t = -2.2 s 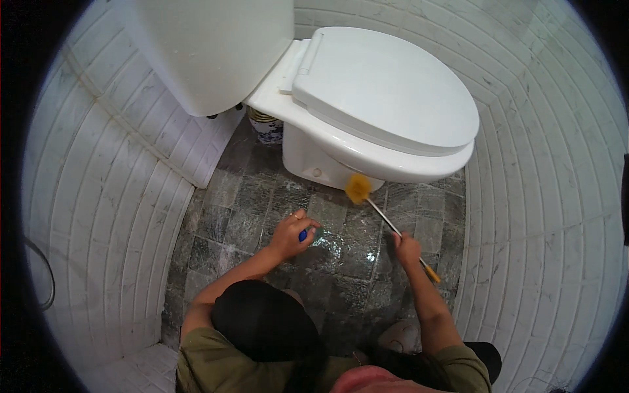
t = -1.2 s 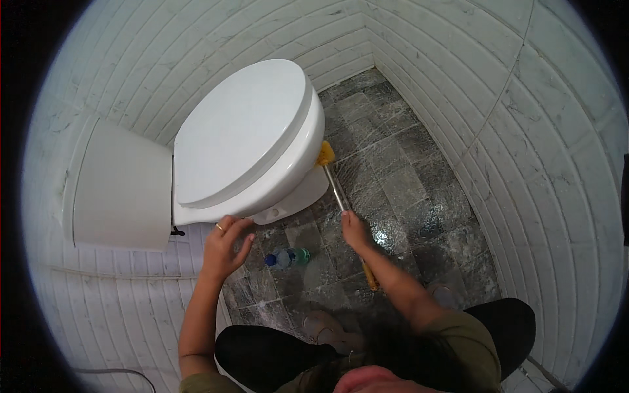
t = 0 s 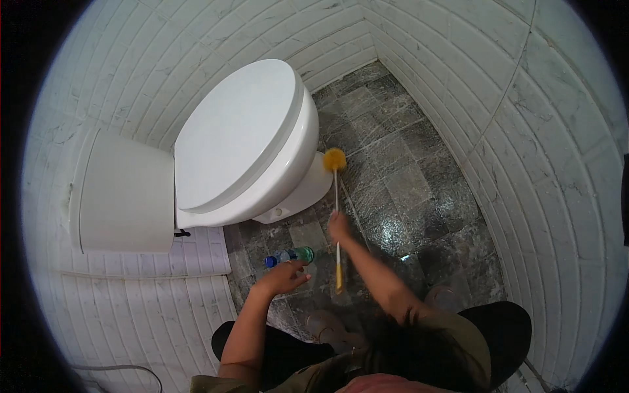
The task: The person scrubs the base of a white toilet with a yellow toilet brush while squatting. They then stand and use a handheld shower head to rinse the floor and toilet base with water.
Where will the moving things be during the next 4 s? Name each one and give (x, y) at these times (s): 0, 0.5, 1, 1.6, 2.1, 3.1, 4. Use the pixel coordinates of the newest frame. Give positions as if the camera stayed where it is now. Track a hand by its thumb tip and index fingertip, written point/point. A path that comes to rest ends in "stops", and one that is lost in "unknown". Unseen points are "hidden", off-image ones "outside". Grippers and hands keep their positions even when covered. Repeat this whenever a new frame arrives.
yellow toilet brush with metal handle: (337, 216) (332, 242) (328, 228) (321, 241) (319, 240) (327, 212) (329, 247)
right hand: (334, 210)/(331, 220) (327, 237)/(328, 245) (324, 225)/(322, 237) (319, 236)/(316, 246) (317, 239)/(316, 248) (320, 203)/(322, 217) (325, 242)/(323, 251)

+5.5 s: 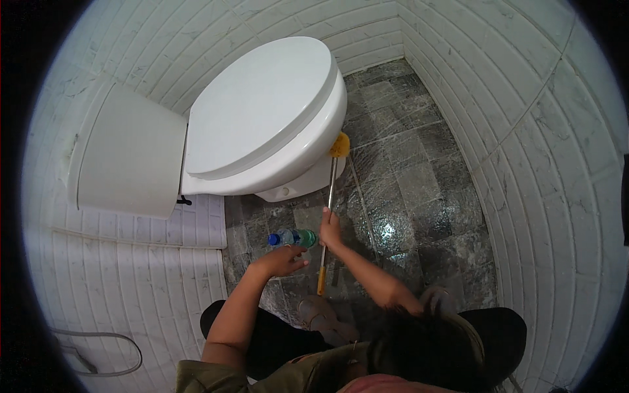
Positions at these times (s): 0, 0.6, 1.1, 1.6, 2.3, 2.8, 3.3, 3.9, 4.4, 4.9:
yellow toilet brush with metal handle: (329, 210) (337, 218) (321, 248) (357, 215) (327, 227) (300, 218) (289, 229) (284, 190) (275, 221) (273, 210)
clear plastic bottle with blue cap: (295, 238) (295, 238) (295, 238) (295, 238) (310, 287) (302, 282) (281, 270) (245, 263) stops
left hand: (307, 263)/(304, 251) (309, 263)/(304, 251) (310, 269)/(308, 253) (241, 240)/(243, 229) (299, 309)/(295, 296) (289, 297)/(284, 284) (278, 269)/(273, 262) (257, 261)/(250, 256) (255, 257)/(250, 255) (255, 253)/(250, 250)
right hand: (325, 208)/(322, 222) (332, 210)/(329, 223) (320, 250)/(325, 251) (354, 217)/(359, 214) (332, 231)/(335, 226) (313, 224)/(318, 217) (292, 232)/(300, 223) (291, 201)/(301, 198) (281, 220)/(294, 215) (280, 212)/(291, 208)

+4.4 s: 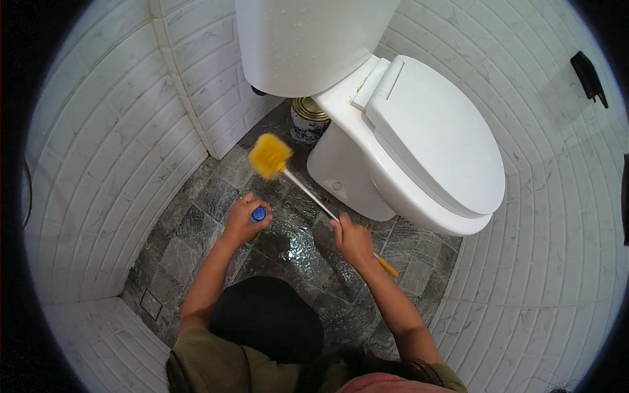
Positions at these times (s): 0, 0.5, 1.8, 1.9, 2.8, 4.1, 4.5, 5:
yellow toilet brush with metal handle: (325, 210) (336, 202) (343, 222) (330, 224) (360, 230) (351, 219) (347, 212) (354, 206)
right hand: (337, 219)/(346, 223) (347, 213)/(354, 218) (340, 224)/(350, 227) (332, 230)/(344, 232) (361, 236)/(370, 240) (353, 222)/(361, 228) (350, 217)/(359, 223) (353, 215)/(361, 223)

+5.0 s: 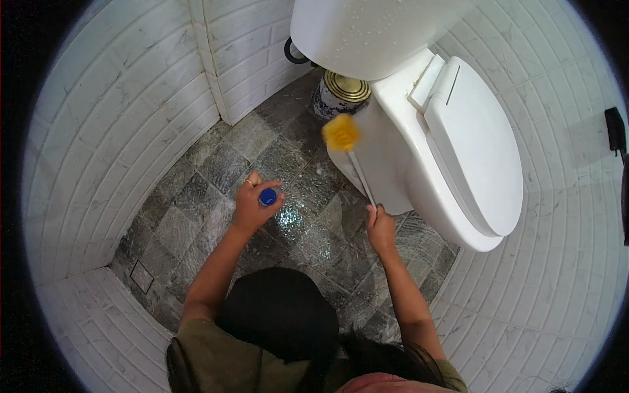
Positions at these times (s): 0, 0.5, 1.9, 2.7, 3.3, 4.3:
yellow toilet brush with metal handle: (370, 196) (357, 206) (365, 214) (355, 197) (380, 197) (364, 224)
right hand: (368, 207)/(373, 215) (356, 205)/(362, 213) (365, 221)/(369, 230) (354, 204)/(359, 213) (377, 205)/(379, 215) (363, 228)/(365, 238)

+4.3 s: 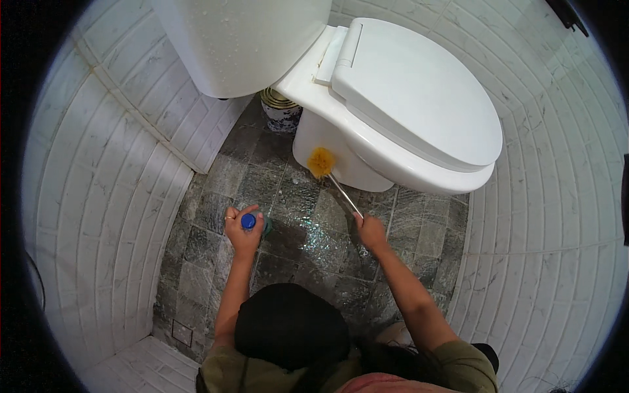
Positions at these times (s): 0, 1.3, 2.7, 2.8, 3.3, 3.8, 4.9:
yellow toilet brush with metal handle: (357, 211) (350, 208) (381, 223) (392, 227) (352, 252) (390, 250) (376, 271)
clear plastic bottle with blue cap: (257, 224) (255, 223) (272, 226) (271, 228) (281, 229) (277, 227) (287, 228)
left hand: (259, 215)/(253, 208) (264, 216)/(258, 209) (280, 219)/(275, 213) (279, 221)/(274, 216) (293, 224)/(287, 219) (288, 224)/(283, 215) (292, 223)/(289, 215)
right hand: (356, 215)/(364, 223) (350, 212)/(357, 220) (383, 229)/(392, 237) (395, 235)/(402, 243) (357, 256)/(364, 259) (391, 253)/(399, 255) (379, 273)/(386, 272)

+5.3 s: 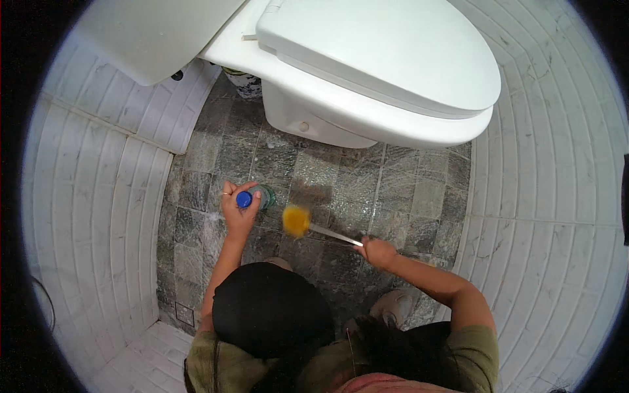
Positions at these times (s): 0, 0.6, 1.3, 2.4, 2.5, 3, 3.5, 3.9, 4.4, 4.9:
yellow toilet brush with metal handle: (352, 241) (365, 197) (316, 189) (262, 143) (266, 125) (260, 153) (294, 207) (328, 233) (372, 237) (406, 237)
clear plastic bottle with blue cap: (257, 198) (250, 200) (197, 202) (194, 200) (195, 199) (196, 200) (200, 199) (202, 195) (238, 183) (309, 190)
left hand: (259, 192)/(253, 184) (248, 197)/(242, 190) (197, 195)/(190, 192) (194, 197)/(187, 191) (195, 195)/(188, 190) (194, 196)/(187, 191) (190, 192)/(186, 190) (193, 184)/(189, 184) (228, 177)/(223, 173) (309, 183)/(306, 170)
right hand: (356, 243)/(368, 239) (365, 206)/(377, 208) (316, 193)/(331, 193) (265, 148)/(280, 149) (262, 132)/(275, 139) (259, 158)/(274, 165) (292, 206)/(307, 206) (326, 238)/(338, 235) (372, 238)/(382, 238) (403, 234)/(407, 237)

